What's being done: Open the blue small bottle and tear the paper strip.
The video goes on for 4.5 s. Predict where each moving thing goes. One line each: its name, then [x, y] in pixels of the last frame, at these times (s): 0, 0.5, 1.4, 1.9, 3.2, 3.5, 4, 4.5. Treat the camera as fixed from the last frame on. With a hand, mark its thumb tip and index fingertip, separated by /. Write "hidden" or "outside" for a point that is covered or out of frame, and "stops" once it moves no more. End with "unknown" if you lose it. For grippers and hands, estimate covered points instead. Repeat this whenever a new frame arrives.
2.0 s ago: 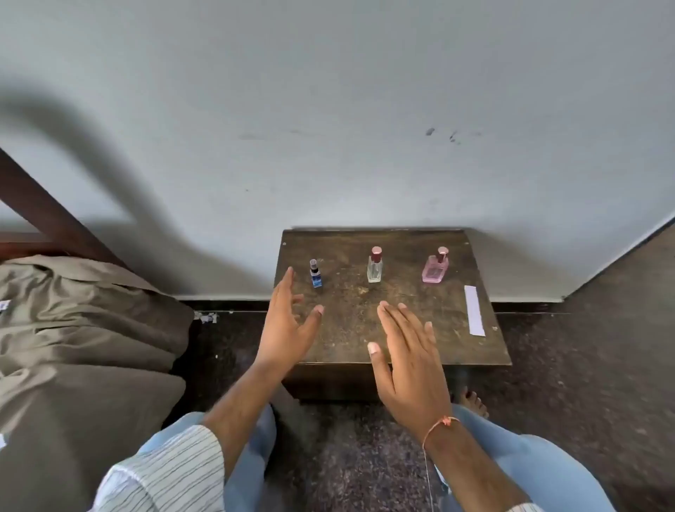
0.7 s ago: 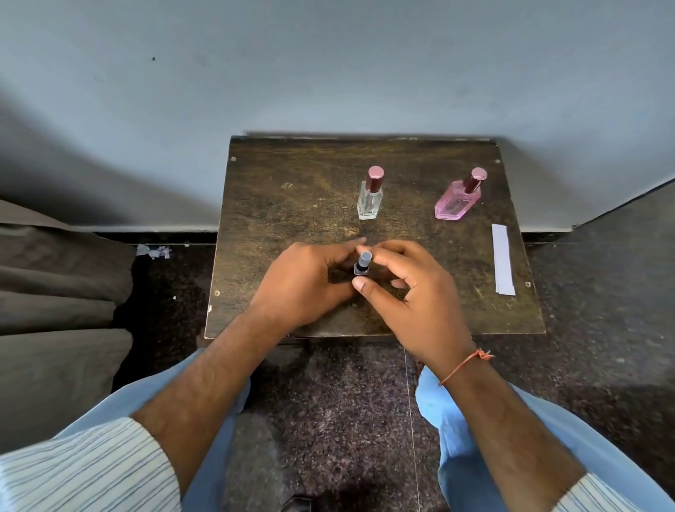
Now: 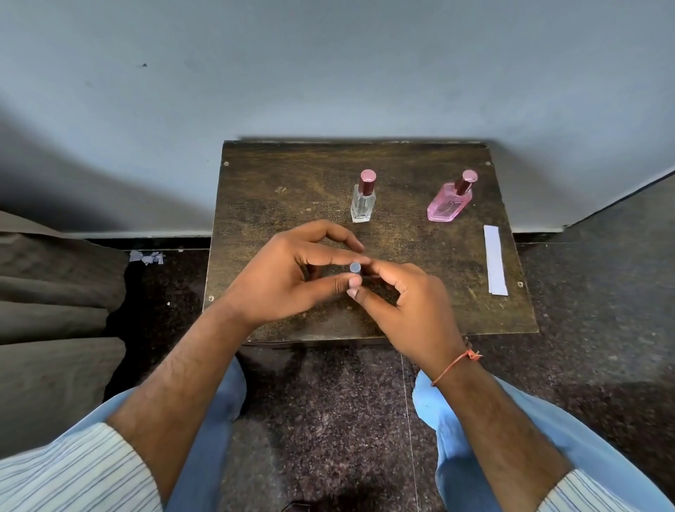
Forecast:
small clear plastic cap: [355, 268] [354, 246] [299, 258] [299, 253] hidden hidden hidden hidden
stapled stack of white paper strips: [495, 260] [495, 260] [495, 260] [495, 260] [401, 235] [378, 238] [363, 245] [369, 239]
left hand: [354, 278]/[365, 256] [357, 258]/[359, 235] [307, 263]/[307, 247] [323, 251]/[317, 237] [376, 245]/[380, 234] [368, 240]/[381, 235] [362, 248]/[369, 241] [355, 250]/[368, 233]
right hand: [354, 283]/[359, 271] [364, 278]/[367, 255] [370, 282]/[369, 260] [456, 257]/[471, 236] [401, 258]/[406, 230] [384, 258]/[386, 237] [377, 254]/[377, 237] [384, 251]/[385, 229]

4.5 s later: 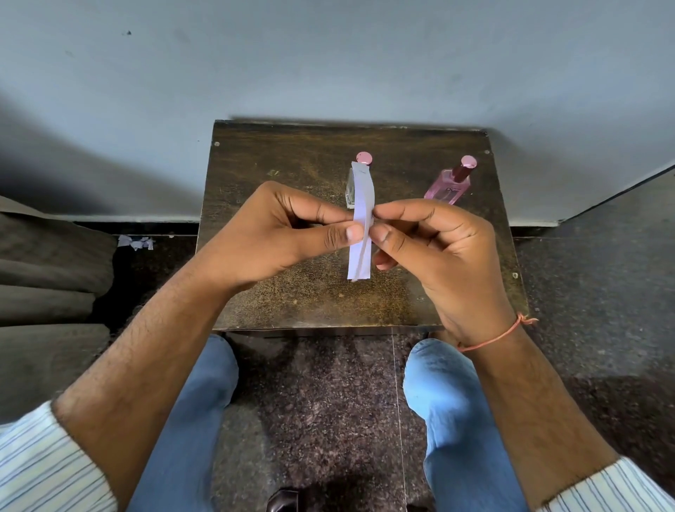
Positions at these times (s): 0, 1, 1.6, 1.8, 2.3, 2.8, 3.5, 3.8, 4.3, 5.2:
stapled stack of white paper strips: [362, 222] [364, 223] [366, 225] [365, 223] [355, 208] [356, 211] [360, 217] [366, 234] [363, 262] [352, 267]
white paper strip: hidden hidden hidden hidden hidden hidden [320, 187] [332, 212] [338, 261] [344, 253]
left hand: [347, 234]/[361, 217] [341, 232]/[346, 199] [353, 233]/[363, 226] [353, 228]/[358, 221] [353, 223]/[355, 216] [349, 227]/[356, 216] [334, 190]/[348, 175] [348, 215]/[359, 201] [348, 229]/[361, 191] [345, 224]/[353, 209]
right hand: [377, 236]/[379, 212] [378, 235]/[379, 212] [381, 232]/[378, 207] [394, 224]/[377, 209] [372, 251]/[375, 210] [374, 246]/[370, 210] [370, 249]/[369, 213] [383, 234]/[377, 198] [371, 244]/[370, 209] [362, 232]/[370, 185]

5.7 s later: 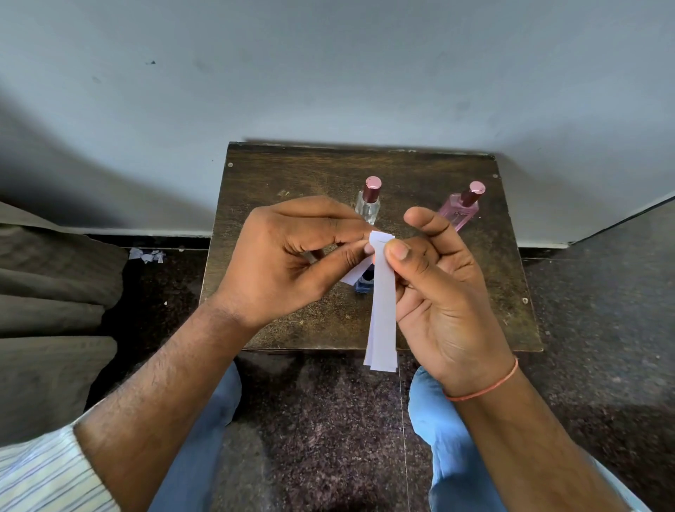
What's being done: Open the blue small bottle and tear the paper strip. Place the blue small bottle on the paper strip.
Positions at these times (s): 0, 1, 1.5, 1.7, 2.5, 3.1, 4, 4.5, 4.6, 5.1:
small blue spray bottle: [365, 282] [365, 282] [365, 282] [365, 282] [412, 264] [414, 272] hidden hidden hidden hidden
stapled stack of white paper strips: [383, 302] [494, 299] [464, 260] stops
white paper strip: [356, 272] [332, 268] [321, 268] [317, 267] [341, 270] [364, 276] [367, 283] stops
left hand: [361, 238]/[368, 230] [312, 241]/[302, 223] [324, 255]/[328, 225] [320, 262]/[321, 224] [340, 271]/[341, 226] [358, 278]/[362, 232] [360, 288]/[355, 213] stops
right hand: [399, 259]/[405, 219] [479, 266]/[486, 251] [480, 261]/[481, 246] [437, 264]/[442, 248] [413, 237]/[382, 248] [411, 233]/[389, 248] [395, 240]/[388, 223] [398, 237]/[390, 225] stops

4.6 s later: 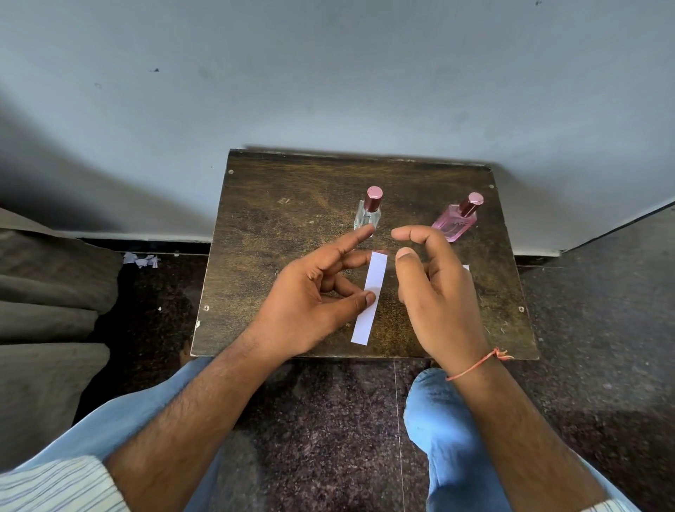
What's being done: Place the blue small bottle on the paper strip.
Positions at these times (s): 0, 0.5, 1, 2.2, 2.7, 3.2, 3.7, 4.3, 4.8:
small blue spray bottle: hidden hidden hidden hidden hidden hidden [389, 270] [376, 275] [368, 274]
small clear plastic cap: hidden hidden hidden [296, 268] [296, 268] [296, 268] [295, 267] [336, 259] [334, 261]
white paper strip: [369, 298] [367, 296] [365, 295] [274, 261] [276, 262] [258, 249] stops
left hand: [367, 301]/[362, 227] [365, 299]/[361, 224] [363, 299]/[360, 225] [278, 258]/[286, 217] [285, 261]/[284, 224] [268, 240]/[282, 207] [302, 274]/[301, 257] [333, 268]/[338, 256] [337, 267]/[341, 252]
right hand: [404, 249]/[392, 235] [401, 248]/[388, 238] [407, 242]/[393, 241] [401, 244]/[384, 251] [406, 243]/[386, 251] [408, 243]/[385, 251] [387, 277]/[390, 278] [365, 282]/[362, 257] [359, 282]/[358, 253]

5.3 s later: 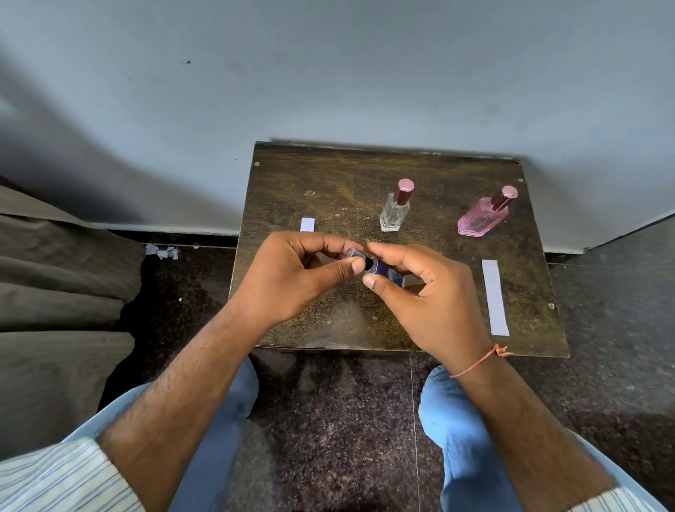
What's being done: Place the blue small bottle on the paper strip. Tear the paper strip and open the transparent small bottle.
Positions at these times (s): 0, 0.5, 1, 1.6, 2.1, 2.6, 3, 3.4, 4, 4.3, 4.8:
small blue spray bottle: [385, 271] [344, 246] [302, 213] [307, 209] [308, 215] [311, 214] stops
small clear plastic cap: [356, 255] [317, 229] [285, 186] [306, 188] [306, 196] [312, 197] stops
stapled stack of white paper strips: [495, 298] [495, 298] [495, 298] [495, 298] [495, 298] [495, 298] [495, 298] [526, 298] [504, 277] [453, 281] [429, 275]
left hand: [357, 264]/[361, 252] [333, 258]/[327, 242] [296, 222]/[292, 200] [301, 212]/[302, 187] [303, 220]/[303, 197] [308, 203]/[307, 215] [418, 270]/[405, 290] [451, 282]/[436, 302] [441, 288]/[445, 277] [446, 291]/[449, 295] [427, 290]/[421, 295]
right hand: [373, 278]/[377, 244] [343, 261]/[347, 225] [326, 240]/[314, 203] [335, 244]/[321, 201] [334, 248]/[321, 207] [354, 273]/[347, 258] [477, 285]/[498, 268] [517, 285]/[550, 252] [500, 271]/[505, 251] [457, 274]/[456, 257] [427, 276]/[426, 256]

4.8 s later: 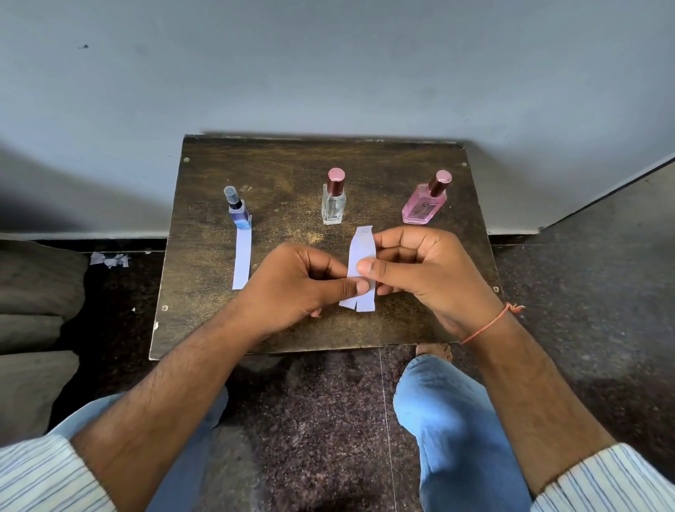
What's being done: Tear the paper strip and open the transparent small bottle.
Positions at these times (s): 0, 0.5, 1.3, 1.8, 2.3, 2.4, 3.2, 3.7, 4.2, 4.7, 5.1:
stapled stack of white paper strips: [363, 268] [364, 274] [353, 298] [365, 292] [405, 287] [427, 293] [467, 280] stops
white paper strip: [350, 291] [344, 276] [317, 291] [327, 289] [328, 261] [332, 267] [323, 267] [315, 261] [301, 247] [342, 209] [330, 211]
small transparent glass bottle: [333, 206] [333, 206] [333, 206] [333, 206] [333, 206] [333, 206] [333, 206] [333, 206] [337, 222] [340, 266] [370, 261]
metallic pink bottle cap: [335, 182] [335, 182] [335, 182] [335, 182] [335, 182] [335, 182] [335, 182] [337, 183] [342, 188] [332, 229] [327, 213]
left hand: [364, 284]/[358, 290] [331, 265]/[332, 268] [330, 255]/[341, 242] [336, 257]/[349, 245] [326, 233]/[333, 238] [326, 233]/[335, 241] [320, 248]/[308, 242] [313, 248]/[327, 239] [301, 241]/[313, 226] [325, 239]/[341, 220] [329, 229]/[337, 213]
right hand: [365, 269]/[364, 248] [363, 270]/[358, 247] [342, 266]/[344, 270] [351, 267]/[351, 269] [398, 262]/[400, 262] [421, 265]/[421, 265] [481, 193]/[494, 188] [334, 219]/[349, 169] [337, 231]/[343, 215] [340, 276]/[334, 251] [367, 273]/[367, 248]

